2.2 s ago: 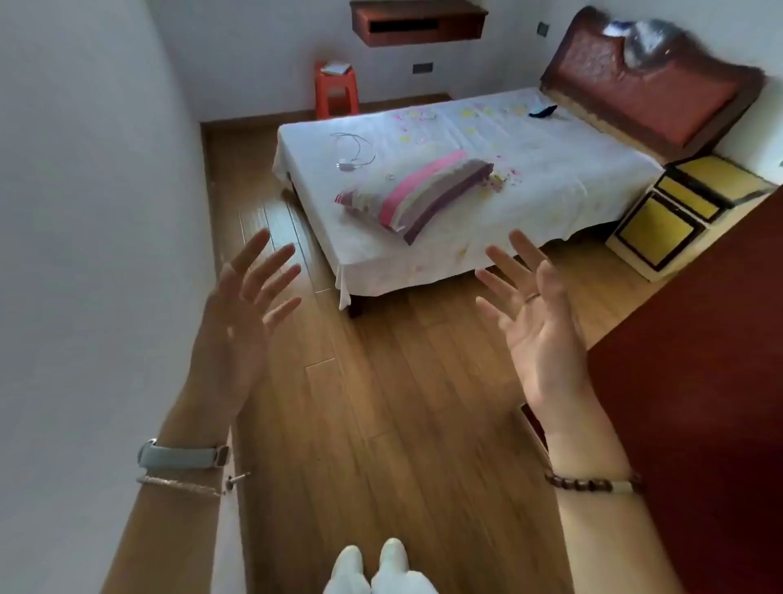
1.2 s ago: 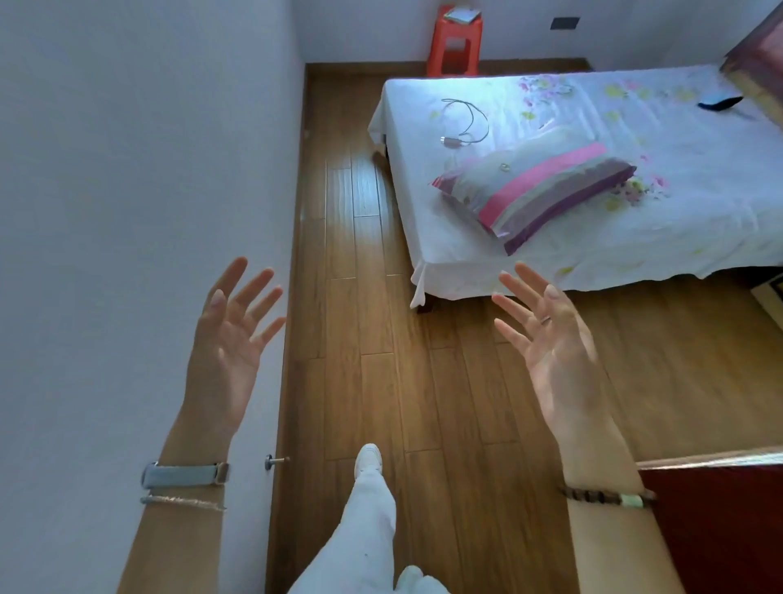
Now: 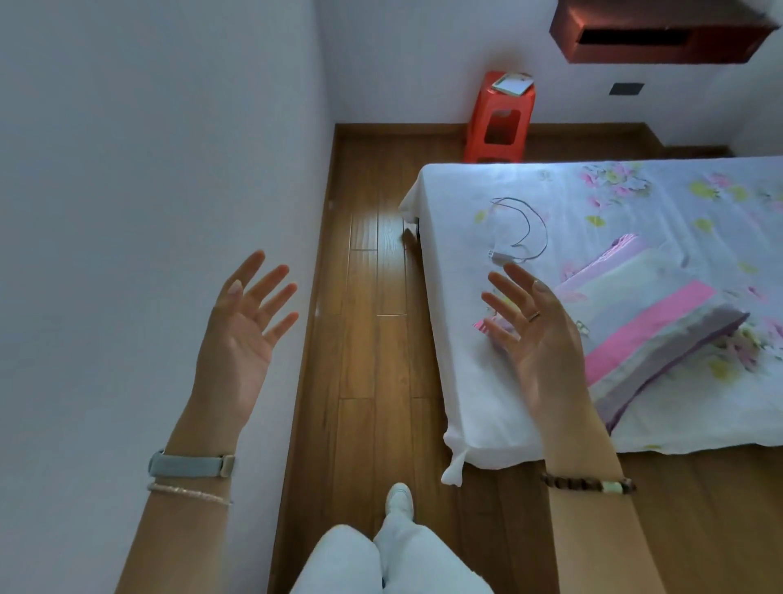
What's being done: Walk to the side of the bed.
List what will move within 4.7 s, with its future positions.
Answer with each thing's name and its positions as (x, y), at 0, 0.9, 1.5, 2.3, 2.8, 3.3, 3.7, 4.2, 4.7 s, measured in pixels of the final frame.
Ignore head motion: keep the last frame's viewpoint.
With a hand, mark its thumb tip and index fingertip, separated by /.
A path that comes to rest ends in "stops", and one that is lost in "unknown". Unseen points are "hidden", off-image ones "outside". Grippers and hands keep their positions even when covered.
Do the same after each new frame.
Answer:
left hand: (240, 285)/(268, 252) (310, 51)/(321, 52) outside outside outside outside outside outside outside
right hand: (531, 285)/(503, 265) (452, 64)/(443, 68) (459, 8)/(454, 11) outside outside outside outside outside outside

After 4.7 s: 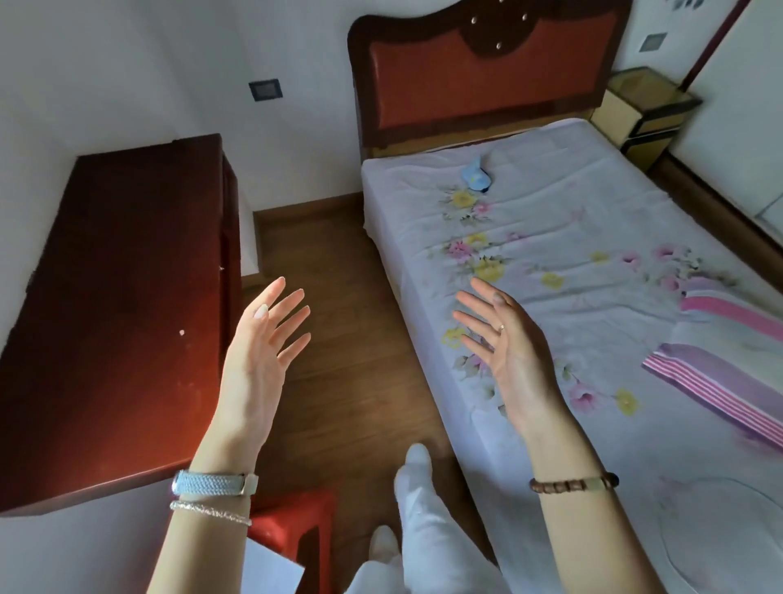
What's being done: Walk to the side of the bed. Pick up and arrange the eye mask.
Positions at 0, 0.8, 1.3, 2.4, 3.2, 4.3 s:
blue and black eye mask: (477, 176) (477, 176) (477, 176) (477, 176) (477, 176) (494, 89)
left hand: (276, 311)/(288, 276) (314, 94)/(313, 110) (293, 23)/(298, 48) (431, 35)/(435, 45) (462, 159)/(474, 154) (477, 99)/(481, 100)
right hand: (494, 299)/(470, 278) (449, 116)/(434, 113) (405, 64)/(394, 62) (487, 71)/(484, 73) (485, 177)/(492, 180) (509, 95)/(507, 85)

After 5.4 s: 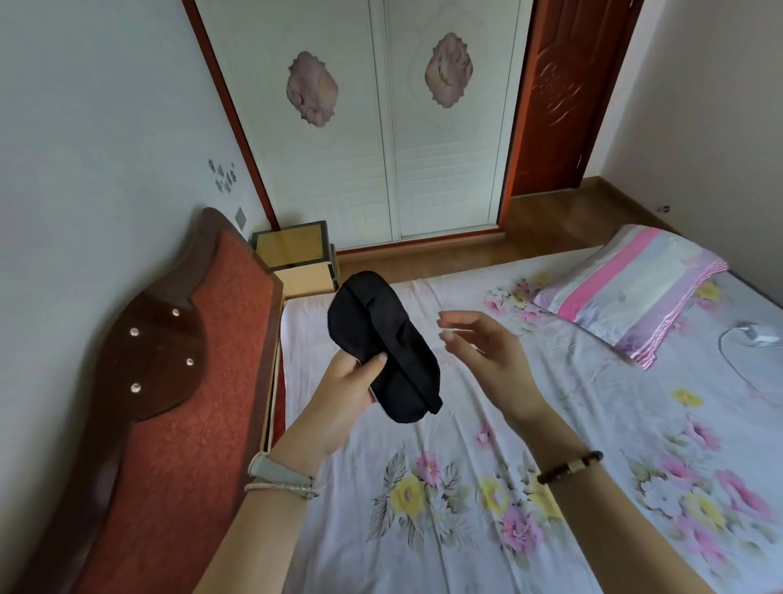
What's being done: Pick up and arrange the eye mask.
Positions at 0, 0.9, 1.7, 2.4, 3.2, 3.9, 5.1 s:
blue and black eye mask: (385, 347) (413, 378) (410, 397) (412, 391) (378, 373) (413, 372) (709, 479)
left hand: (385, 353)/(395, 332) (404, 382)/(408, 351) (388, 416)/(391, 372) (421, 392)/(409, 360) (354, 362)/(352, 343) (400, 369)/(381, 339) (657, 439)/(660, 428)
right hand: (445, 334)/(441, 322) (439, 351)/(435, 357) (435, 325)/(435, 324) (398, 309)/(387, 296) (408, 365)/(420, 373) (438, 357)/(435, 356) (759, 476)/(723, 464)

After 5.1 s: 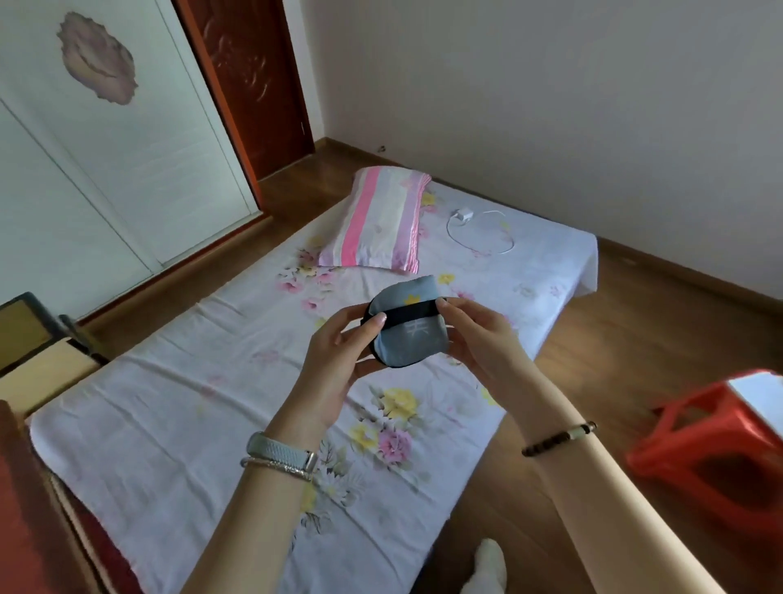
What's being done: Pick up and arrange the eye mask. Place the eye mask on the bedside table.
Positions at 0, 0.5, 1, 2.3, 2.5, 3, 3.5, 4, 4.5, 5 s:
blue and black eye mask: (407, 322) (623, 291) (762, 279) (755, 157) (756, 139) (718, 107) (682, 77) (640, 62) (574, 62) (507, 50)
left hand: (381, 316)/(384, 307) (604, 282)/(604, 272) (741, 267)/(748, 262) (741, 149)/(744, 149) (744, 131)/(743, 134) (707, 102)/(705, 103) (674, 72)/(674, 71) (636, 59)/(631, 61) (570, 61)/(567, 60) (504, 46)/(500, 47)
right hand: (439, 302)/(425, 307) (666, 278)/(644, 282) outside (782, 153)/(769, 157) (782, 134)/(768, 139) (739, 100)/(727, 108) (697, 72)/(688, 77) (648, 56)/(641, 61) (578, 55)/(571, 59) (510, 44)/(503, 49)

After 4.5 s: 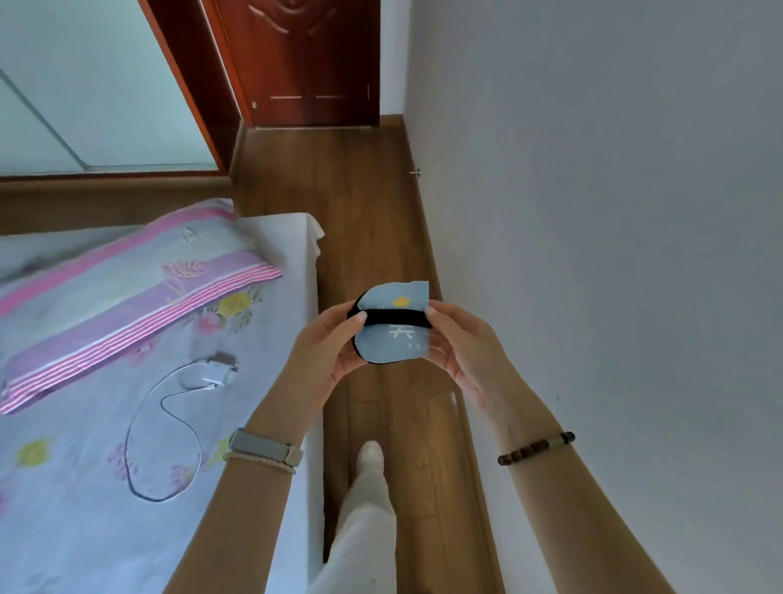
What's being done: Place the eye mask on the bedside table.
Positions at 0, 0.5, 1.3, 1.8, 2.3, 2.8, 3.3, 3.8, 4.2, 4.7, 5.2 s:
blue and black eye mask: (391, 322) (344, 163) (320, 44) (250, 1) outside outside outside outside outside outside outside
left hand: (361, 317)/(370, 304) (318, 155)/(326, 148) (304, 41)/(306, 40) outside outside outside outside outside outside outside outside
right hand: (426, 312)/(416, 307) (371, 153)/(363, 154) (335, 36)/(330, 33) outside outside outside outside outside outside outside outside

